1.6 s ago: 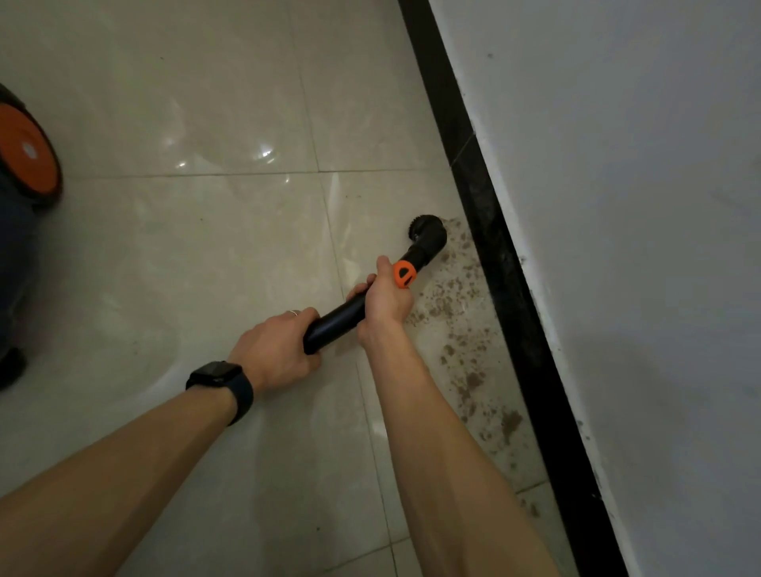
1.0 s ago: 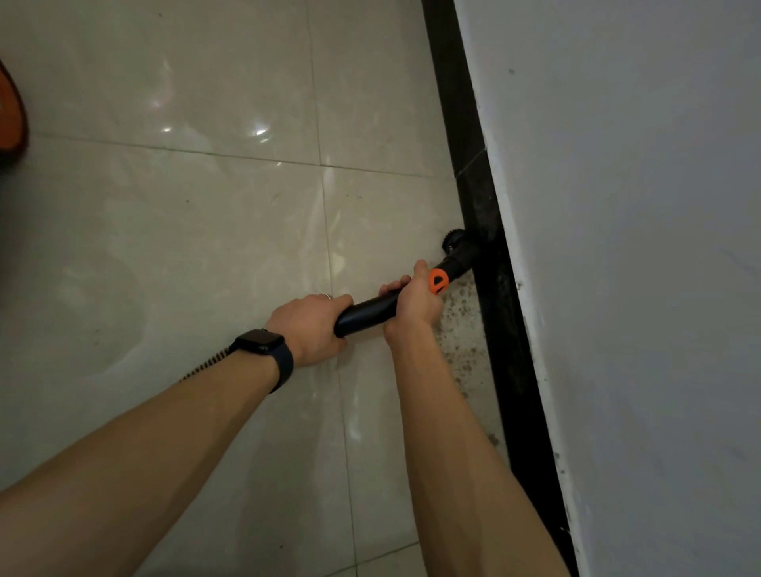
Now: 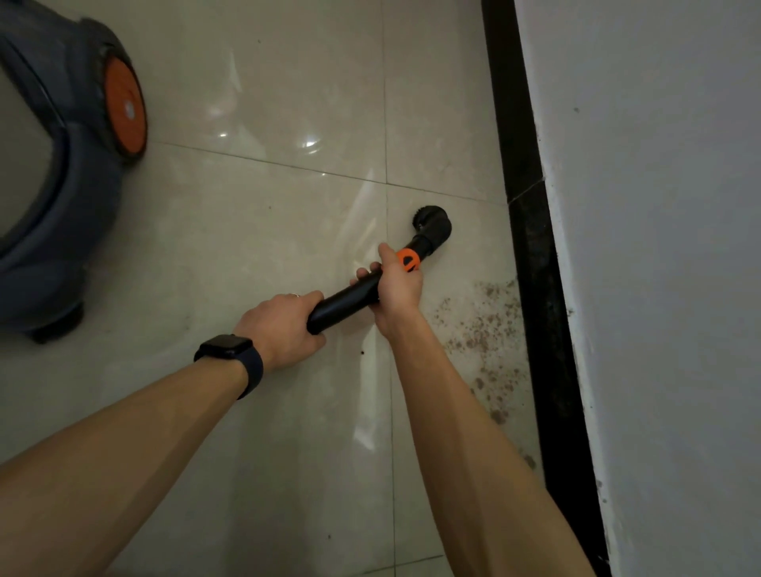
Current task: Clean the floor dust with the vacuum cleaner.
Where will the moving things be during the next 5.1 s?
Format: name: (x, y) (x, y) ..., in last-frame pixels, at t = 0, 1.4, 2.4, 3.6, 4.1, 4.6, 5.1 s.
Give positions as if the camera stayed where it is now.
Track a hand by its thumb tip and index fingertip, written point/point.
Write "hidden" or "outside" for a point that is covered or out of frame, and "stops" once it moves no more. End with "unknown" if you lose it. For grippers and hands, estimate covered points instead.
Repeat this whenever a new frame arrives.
black vacuum hose handle with orange collar and brush nozzle: (383, 280) (348, 280) (343, 397) (238, 440) (336, 381) (377, 369) (404, 360)
left hand: (322, 333)/(321, 317) (295, 343)/(293, 326) (249, 429)/(265, 419) (119, 466)/(143, 445) (228, 408)/(242, 399) (289, 397)/(296, 385) (323, 400)/(331, 375)
right hand: (375, 250)/(382, 259) (355, 240)/(360, 249) (363, 362)/(363, 369) (292, 402)/(304, 399) (375, 345)/(372, 353) (369, 347)/(373, 351) (411, 327)/(408, 336)

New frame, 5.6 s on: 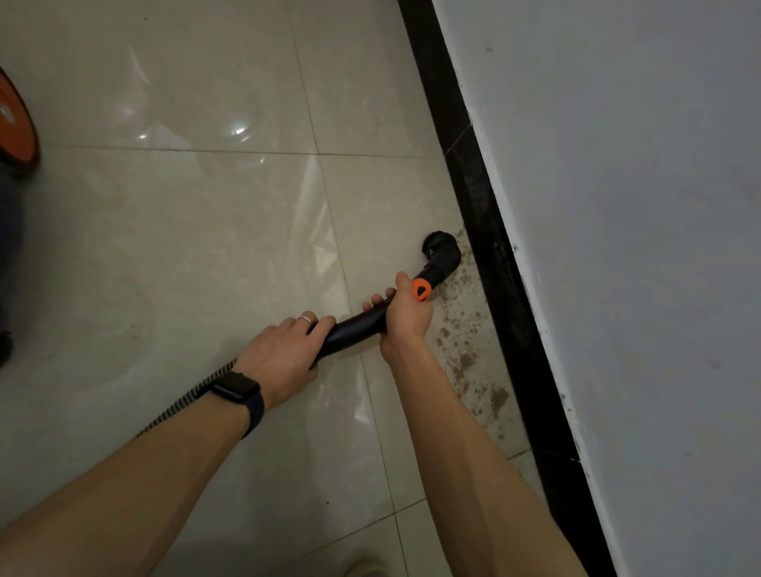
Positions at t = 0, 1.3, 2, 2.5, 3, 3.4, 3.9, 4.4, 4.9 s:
black vacuum hose handle with orange collar and brush nozzle: (392, 309) (407, 284) (389, 239) (385, 278) (358, 291) (387, 264) (400, 251) (404, 264) (322, 289)
left hand: (317, 352)/(333, 318) (334, 313)/(357, 275) (314, 249)/(329, 228) (308, 314)/(322, 290) (289, 358)/(296, 331) (339, 338)/(345, 307) (363, 330)/(361, 314) (361, 337)/(362, 308) (255, 367)/(256, 335)
right hand: (395, 279)/(393, 285) (415, 256)/(412, 263) (402, 221)/(402, 233) (388, 252)/(392, 262) (353, 260)/(366, 273) (386, 243)/(399, 252) (400, 230)/(418, 245) (399, 246)/(414, 250) (313, 268)/(335, 270)

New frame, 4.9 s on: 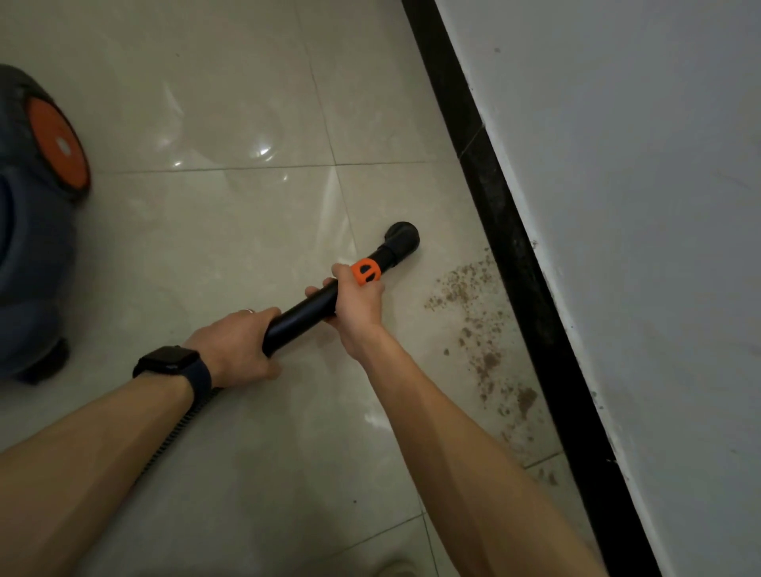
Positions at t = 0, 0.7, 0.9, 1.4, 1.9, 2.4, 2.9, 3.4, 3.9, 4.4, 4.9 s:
black vacuum hose handle with orange collar and brush nozzle: (341, 290) (327, 347) (346, 380) (370, 373) (382, 352) (401, 340) (424, 323) (432, 301) (423, 272) (432, 308) (418, 272)
left hand: (281, 367)/(281, 337) (250, 427)/(255, 390) (272, 437)/(276, 398) (310, 421)/(317, 377) (324, 392)/(332, 354) (345, 374)/(355, 340) (364, 344)/(380, 313) (374, 309)/(394, 283) (368, 288)/(380, 260) (376, 332)/(382, 315) (396, 331)/(393, 316)
right hand: (332, 271)/(353, 272) (322, 323)/(338, 329) (344, 353)/(353, 359) (365, 347)/(375, 350) (377, 328)/(384, 330) (399, 315)/(403, 317) (420, 303)/(420, 305) (428, 286)/(428, 286) (422, 256)/(420, 259) (432, 287)/(435, 296) (414, 249)/(434, 261)

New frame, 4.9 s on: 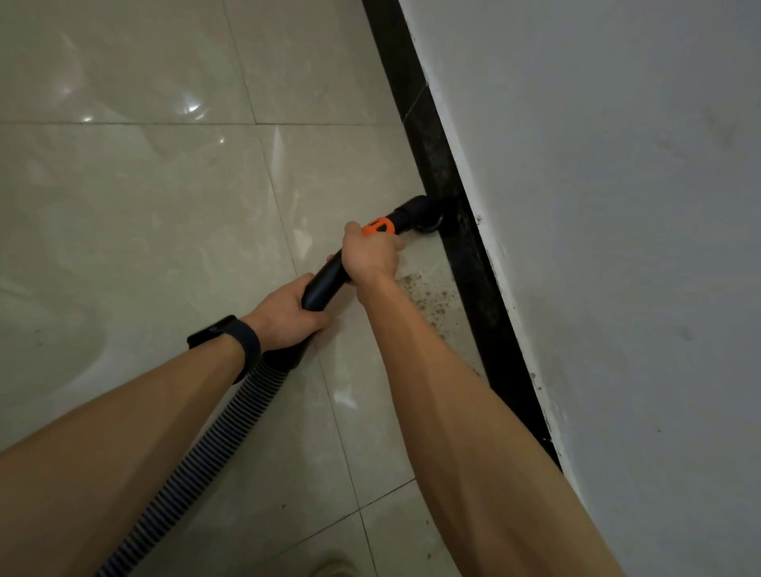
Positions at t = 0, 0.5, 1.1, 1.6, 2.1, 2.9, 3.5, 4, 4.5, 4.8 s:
black vacuum hose handle with orange collar and brush nozzle: (353, 252) (348, 282) (207, 312) (256, 386) (309, 343) (359, 314) (371, 280) (296, 303) (255, 373) (279, 432)
left hand: (327, 319)/(325, 302) (289, 331)/(289, 309) (117, 368)/(114, 344) (148, 430)/(162, 395) (230, 366)/(239, 334) (290, 327)/(297, 304) (317, 339)/(327, 323) (211, 358)/(223, 341) (170, 446)/(171, 413) (186, 510)/(188, 481)
right hand: (348, 226)/(373, 239) (338, 264)/(350, 266) (203, 271)/(232, 281) (269, 357)/(279, 360) (322, 310)/(332, 319) (375, 286)/(381, 299) (377, 250)/(385, 275) (305, 270)/(286, 287) (240, 350)/(240, 362) (261, 396)/(261, 416)

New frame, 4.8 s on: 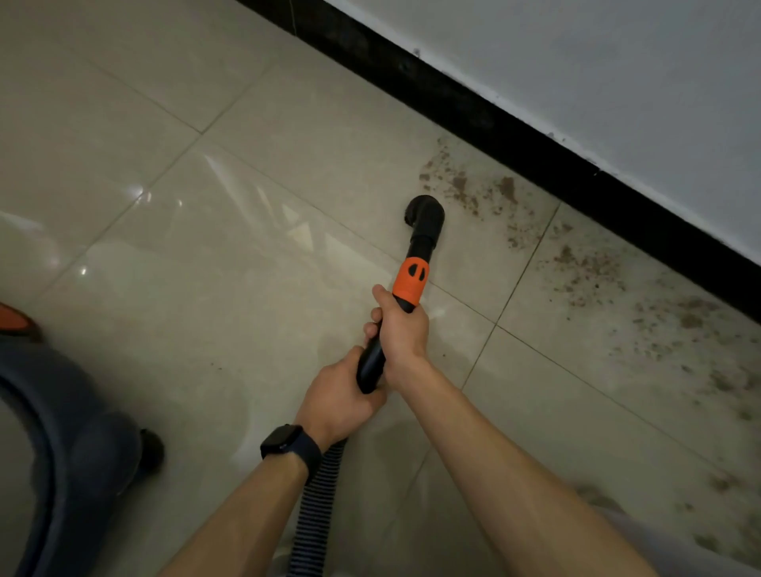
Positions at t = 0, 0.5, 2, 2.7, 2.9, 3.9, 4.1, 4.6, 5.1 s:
black vacuum hose handle with orange collar and brush nozzle: (402, 303) (413, 269) (436, 205) (456, 181) (453, 184) (404, 266) (413, 260) (408, 244) (414, 212)
left hand: (386, 383)/(373, 370) (391, 346)/(381, 328) (425, 280)/(403, 269) (439, 285)/(421, 260) (442, 292)/(421, 263) (320, 326)/(334, 286) (336, 317)/(354, 278) (350, 299)/(359, 270) (357, 254)/(366, 225)
right hand: (372, 293)/(382, 304) (380, 275)/(389, 276) (405, 220)/(417, 226) (423, 213)/(429, 216) (433, 191)/(442, 197) (425, 234)/(423, 242) (436, 231)/(433, 238) (427, 212)/(425, 220) (438, 175)/(428, 190)

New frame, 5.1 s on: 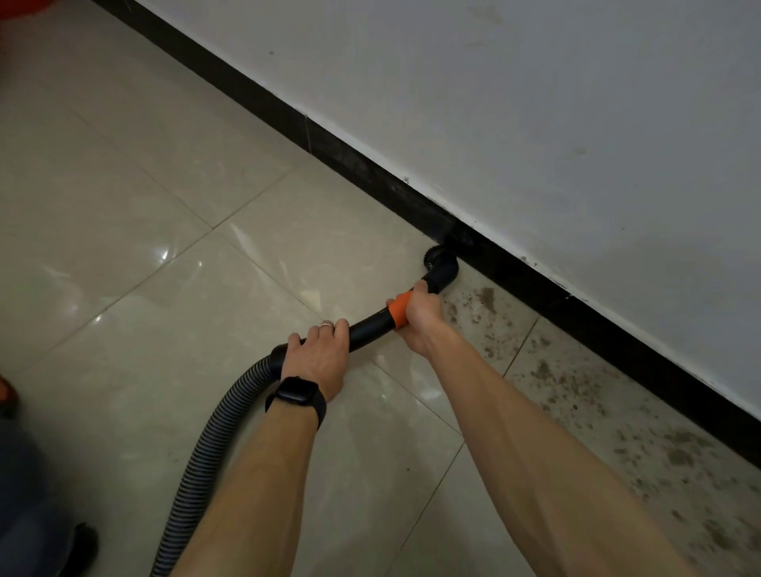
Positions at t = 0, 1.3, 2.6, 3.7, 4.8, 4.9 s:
black vacuum hose handle with orange collar and brush nozzle: (390, 318) (391, 300) (371, 392) (414, 370) (388, 360) (375, 372)
left hand: (328, 355)/(341, 328) (365, 361)/(361, 345) (310, 447)/(318, 417) (366, 423)/(368, 393) (354, 418)/(360, 400) (336, 426)/(345, 410)
right hand: (416, 285)/(408, 295) (384, 296)/(387, 293) (399, 360)/(406, 369) (432, 335)/(423, 342) (401, 326)/(406, 333) (390, 338)/(398, 346)

